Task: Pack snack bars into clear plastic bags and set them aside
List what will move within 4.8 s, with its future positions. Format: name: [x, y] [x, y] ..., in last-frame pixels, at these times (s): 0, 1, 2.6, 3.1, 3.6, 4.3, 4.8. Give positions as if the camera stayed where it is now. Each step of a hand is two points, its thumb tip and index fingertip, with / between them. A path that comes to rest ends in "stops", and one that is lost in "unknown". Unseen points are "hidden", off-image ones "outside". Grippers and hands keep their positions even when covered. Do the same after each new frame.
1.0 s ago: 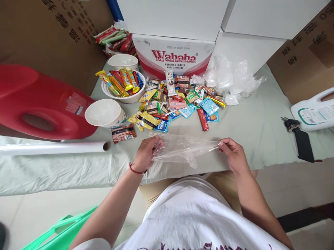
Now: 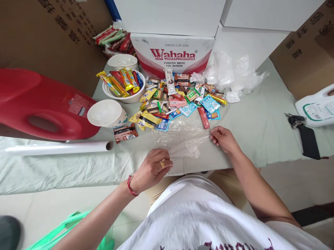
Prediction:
clear plastic bag: [185, 141] [186, 148] [197, 148] [203, 142] [202, 143] [194, 145] [190, 148]
left hand: [171, 164]/[173, 167] [173, 170]/[179, 163] [161, 157]/[169, 140] [187, 138]/[189, 135] [183, 132]/[180, 121] [187, 132]/[182, 120] [187, 133]/[183, 121]
right hand: [209, 131]/[212, 134] [205, 125]/[208, 127] [170, 175]/[165, 169] [168, 181]/[163, 170] unknown

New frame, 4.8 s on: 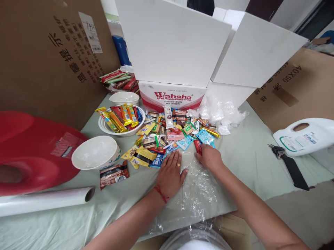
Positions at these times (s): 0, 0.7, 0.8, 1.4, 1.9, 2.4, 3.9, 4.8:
red snack bar: [198, 147] [196, 148] [195, 150] [211, 132] [177, 123] [169, 124] [188, 180] [188, 190]
gold snack bar: [211, 132] [211, 132] [211, 132] [190, 128] [171, 123] hidden [180, 177] [187, 173]
left hand: [186, 169]/[182, 155] [187, 173]/[182, 158] [188, 174]/[182, 158] [189, 174]/[182, 158] [189, 175]/[182, 158] [188, 175]/[181, 158] [178, 162]/[179, 154] [179, 163]/[180, 155]
right hand: [196, 154]/[200, 151] [195, 152]/[199, 151] [195, 153]/[199, 152] [212, 137]/[214, 134] [176, 130]/[177, 124] [172, 132]/[173, 123] [191, 188]/[188, 174] [190, 180]/[188, 174]

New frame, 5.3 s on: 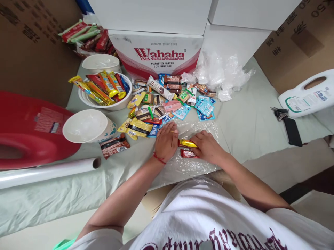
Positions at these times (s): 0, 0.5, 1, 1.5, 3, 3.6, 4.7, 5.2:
gold snack bar: [188, 144] [185, 147] [192, 145] [192, 145] [180, 150] [186, 135] [186, 135] [183, 133]
dark red snack bar: [185, 147] [186, 145] [192, 142] [192, 142] [192, 142] [192, 142] hidden hidden
white snack bar: [160, 88] [160, 88] [160, 88] [160, 88] [160, 88] [155, 86] [187, 146] [188, 146]
left hand: [177, 131]/[178, 125] [177, 131]/[178, 126] [178, 132]/[178, 126] [177, 131]/[178, 126] [176, 130]/[178, 127] [174, 131]/[178, 126] [170, 128]/[178, 129] [171, 129]/[179, 131]
right hand: [191, 149]/[189, 143] [189, 153]/[184, 141] [210, 177]/[203, 168] [198, 155]/[197, 155] [182, 153]/[177, 143] [164, 94]/[164, 90] [197, 147]/[191, 141] [193, 135]/[190, 133]

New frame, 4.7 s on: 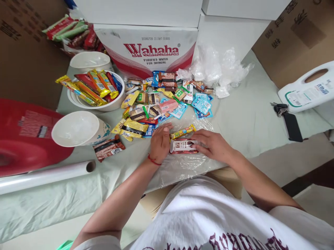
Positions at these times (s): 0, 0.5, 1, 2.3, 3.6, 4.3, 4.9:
clear plastic bag: [189, 154] [189, 154] [189, 154] [185, 137] [187, 136] [178, 138] [177, 145]
red snack bar: [184, 152] [184, 152] [184, 152] [184, 152] [184, 152] [180, 153] [177, 154]
gold snack bar: [183, 132] [179, 133] [184, 136] [184, 136] [184, 136] [176, 134] [178, 137]
white snack bar: [184, 146] [185, 146] [185, 146] [185, 146] [191, 144] [182, 146] [176, 148]
left hand: [166, 128]/[175, 128] [167, 129]/[176, 130] [169, 129]/[175, 128] [168, 163]/[162, 130] [182, 141]/[183, 135] [180, 144]/[180, 141] [158, 142]/[155, 137]
right hand: [194, 147]/[188, 140] [190, 134]/[187, 131] [196, 146]/[190, 137] [192, 133]/[196, 137] [185, 122]/[184, 121] [183, 141]/[178, 141] [182, 152]/[175, 149]

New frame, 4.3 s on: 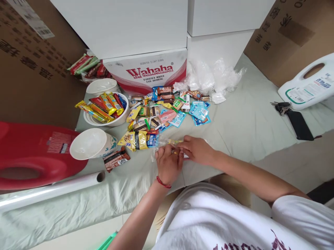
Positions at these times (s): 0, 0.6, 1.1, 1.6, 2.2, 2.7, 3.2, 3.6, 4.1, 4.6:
clear plastic bag: [177, 146] [177, 152] [179, 152] [190, 149] [197, 148] [191, 151] [179, 149] [183, 148] [183, 148] [189, 140]
red snack bar: [182, 160] [178, 161] hidden hidden [192, 158] [191, 160] hidden hidden hidden [184, 141]
gold snack bar: [176, 142] [179, 145] [180, 145] [187, 144] [183, 144] [184, 144] [179, 143] [182, 144] [182, 143] [197, 138]
white snack bar: [183, 154] [176, 156] [176, 157] [184, 155] [194, 152] [191, 153] [176, 152] [181, 151] [186, 151] hidden
left hand: [180, 151]/[180, 149] [160, 151]/[157, 146] [161, 150]/[156, 152] [182, 150]/[183, 151] [189, 155]/[187, 148] [190, 159]/[189, 148] [188, 158]/[189, 149] [187, 161]/[190, 150] [189, 169]/[192, 150] [191, 143]/[192, 133]
right hand: [182, 149]/[178, 149] [182, 159]/[175, 156] [184, 159]/[175, 159] [184, 159]/[179, 158] [225, 157]/[217, 156] [208, 149]/[208, 148] [191, 146]/[192, 150] [185, 164]/[186, 150] [193, 173]/[187, 163] [219, 148]/[211, 142]

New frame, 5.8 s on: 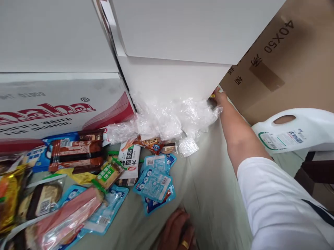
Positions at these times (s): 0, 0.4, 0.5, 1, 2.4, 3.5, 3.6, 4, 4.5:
clear plastic bag: [188, 147] [188, 147] [188, 147] [198, 180] outside outside outside outside outside
left hand: [185, 233]/[190, 229] [194, 249]/outside outside [177, 247]/outside outside outside outside outside outside

